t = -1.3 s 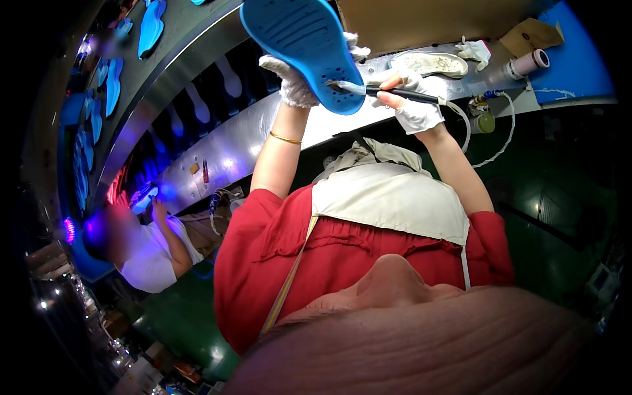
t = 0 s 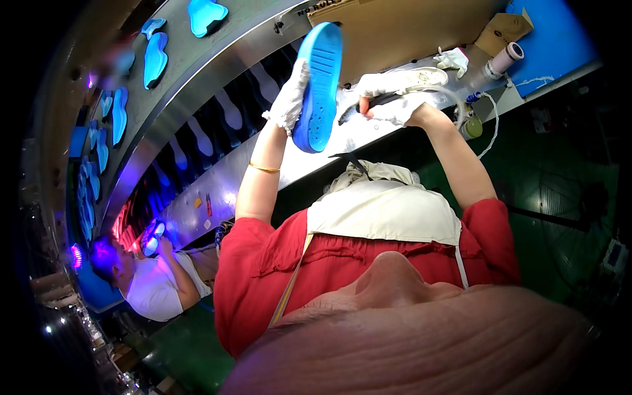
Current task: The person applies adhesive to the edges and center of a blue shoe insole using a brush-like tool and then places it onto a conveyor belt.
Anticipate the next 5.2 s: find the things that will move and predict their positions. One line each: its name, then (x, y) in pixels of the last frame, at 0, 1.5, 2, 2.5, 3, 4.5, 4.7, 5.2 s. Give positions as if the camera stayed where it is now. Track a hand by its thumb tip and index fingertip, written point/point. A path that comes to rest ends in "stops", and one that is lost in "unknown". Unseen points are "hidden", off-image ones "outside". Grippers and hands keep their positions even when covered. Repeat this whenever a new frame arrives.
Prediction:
black glue brush with hose: (380, 99) (359, 136) (380, 101) (362, 127) (359, 118) (389, 93) (380, 76) (373, 80)
blue shoe insole: (319, 87) (319, 93) (322, 80) (299, 65) hidden (337, 97) (338, 88) (309, 75)
left hand: (304, 60)/(322, 66) (280, 79)/(321, 64) (268, 89)/(325, 62) (256, 92)/(311, 55) unknown
right hand: (367, 118)/(368, 112) (349, 134)/(345, 123) (361, 101)/(363, 99) (345, 125)/(346, 121) (343, 127)/(342, 121) (372, 113)/(372, 104) (363, 84)/(365, 79) (358, 91)/(361, 83)

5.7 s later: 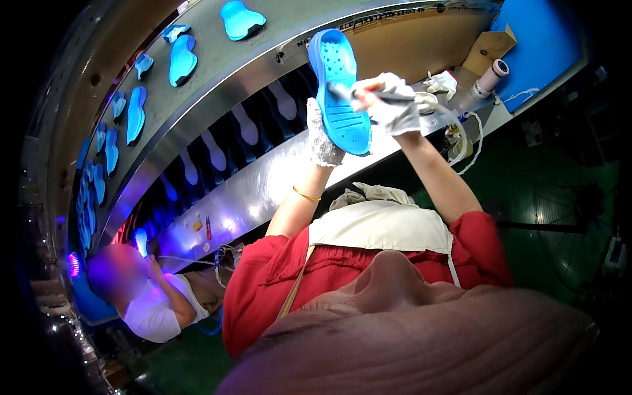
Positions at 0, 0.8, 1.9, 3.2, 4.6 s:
black glue brush with hose: (379, 96) (411, 82) (394, 104) (348, 154) (353, 153)
blue shoe insole: (341, 91) outside outside hidden hidden
blue shoe insole: (241, 21) (241, 21) (269, 143) (323, 154) (284, 120)
left hand: (305, 101)/(337, 89) (296, 9)/outside (186, 93)/(210, 76) (274, 129)/(316, 116) (251, 148)/(303, 97)
right hand: (362, 95)/(361, 92) (399, 86)/(403, 81) (373, 109)/(379, 104) (342, 162)/(338, 155) (346, 166)/(346, 159)

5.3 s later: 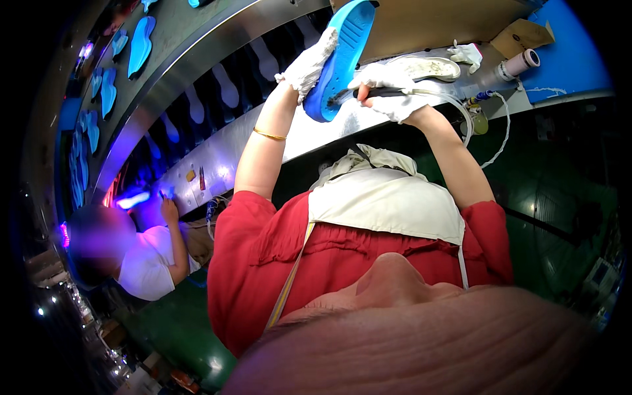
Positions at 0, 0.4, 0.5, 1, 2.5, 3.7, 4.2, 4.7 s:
black glue brush with hose: (380, 93) (390, 87) (396, 84) (406, 66) (395, 88) (384, 124) (371, 111) (380, 93)
blue shoe insole: (339, 61) (339, 68) (326, 57) (345, 93) (341, 58) (315, 40) (338, 43) (359, 70)
left hand: (335, 34)/(346, 42) (331, 38)/(342, 45) (310, 35)/(327, 38) (315, 73)/(354, 66) (289, 68)/(347, 42) (264, 45)/(328, 24) (284, 34)/(338, 36) (331, 40)/(345, 51)
right hand: (365, 109)/(365, 103) (377, 101)/(377, 96) (382, 98)/(383, 92) (386, 61)/(392, 59) (382, 90)/(380, 82) (366, 129)/(365, 122) (359, 129)/(359, 119) (363, 113)/(361, 102)

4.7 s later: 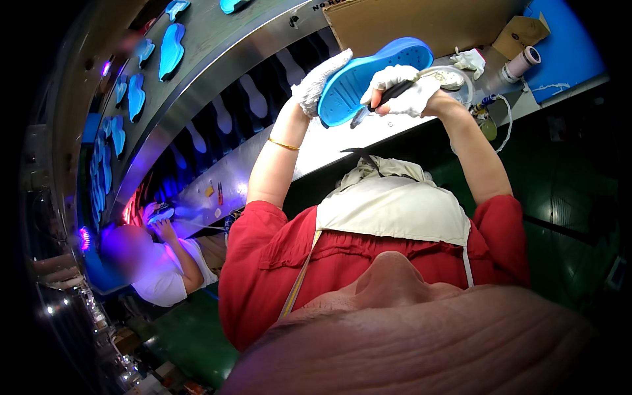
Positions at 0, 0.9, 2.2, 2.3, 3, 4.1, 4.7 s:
black glue brush with hose: (389, 95) (374, 92) (379, 90) (382, 99) (369, 121) (432, 76) (415, 75)
blue shoe insole: (369, 77) (343, 62) (328, 75) (325, 74) (324, 80) outside outside
left hand: (343, 51)/(357, 61) (306, 67)/(351, 56) (294, 79)/(336, 70) (293, 78)/(335, 69) (296, 74)/(335, 68) outside (246, 14)/(239, 12)
right hand: (375, 113)/(373, 103) (362, 97)/(362, 92) (377, 90)/(370, 89) (380, 98)/(372, 99) (362, 124)/(360, 116) (433, 71)/(429, 69) (408, 82)/(412, 72)

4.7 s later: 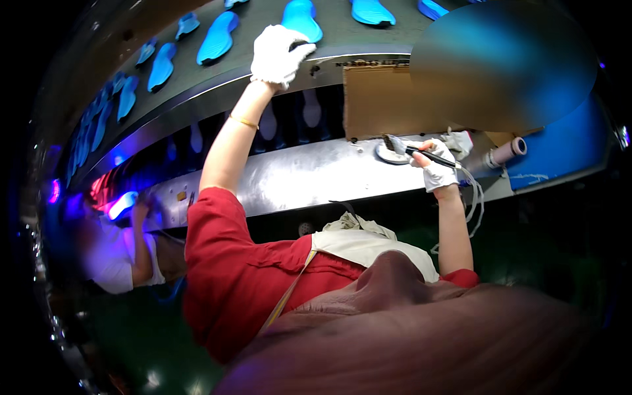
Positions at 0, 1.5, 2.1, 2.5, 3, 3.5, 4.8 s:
black glue brush with hose: (423, 152) (342, 205) (346, 253) (355, 242) (335, 234) (340, 216) (350, 198)
blue shoe insole: (300, 19) (329, 215) (321, 238) (320, 220) (287, 189) (288, 176) (320, 181)
left hand: (309, 45)/(302, 39) (294, 196)/(324, 185) (290, 216)/(326, 207) (295, 220)/(327, 206) (260, 204)/(307, 175) (255, 193)/(308, 163) (321, 165)/(326, 161)
right hand: (415, 156)/(421, 149) (330, 206)/(334, 196) (337, 254)/(337, 251) (344, 245)/(344, 241) (329, 233)/(328, 229) (340, 219)/(338, 217) (344, 206)/(343, 203)

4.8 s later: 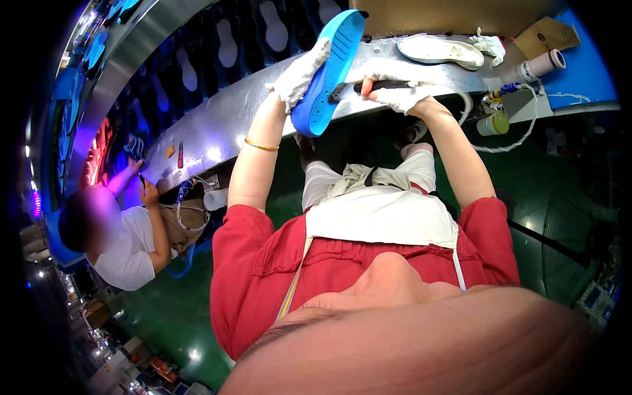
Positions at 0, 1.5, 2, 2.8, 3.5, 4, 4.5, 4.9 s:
black glue brush with hose: (377, 86) (370, 124) (375, 125) (376, 117) (378, 126) (371, 120) (381, 105) (375, 119)
blue shoe insole: (329, 73) (337, 100) (316, 91) (309, 61) (306, 56) (353, 73) (356, 91) (331, 64)
left hand: (328, 45)/(334, 49) (299, 86)/(331, 71) (273, 87)/(319, 63) (266, 87)/(312, 54) (257, 67)/(311, 45) (312, 53)/(336, 67) (330, 65)/(344, 73) (286, 65)/(335, 60)
right hand: (369, 98)/(367, 94) (362, 132)/(361, 119) (360, 134)/(357, 128) (354, 127)/(349, 120) (365, 136)/(364, 126) (360, 137)/(356, 127) (376, 126)/(370, 116) (358, 125)/(358, 120)

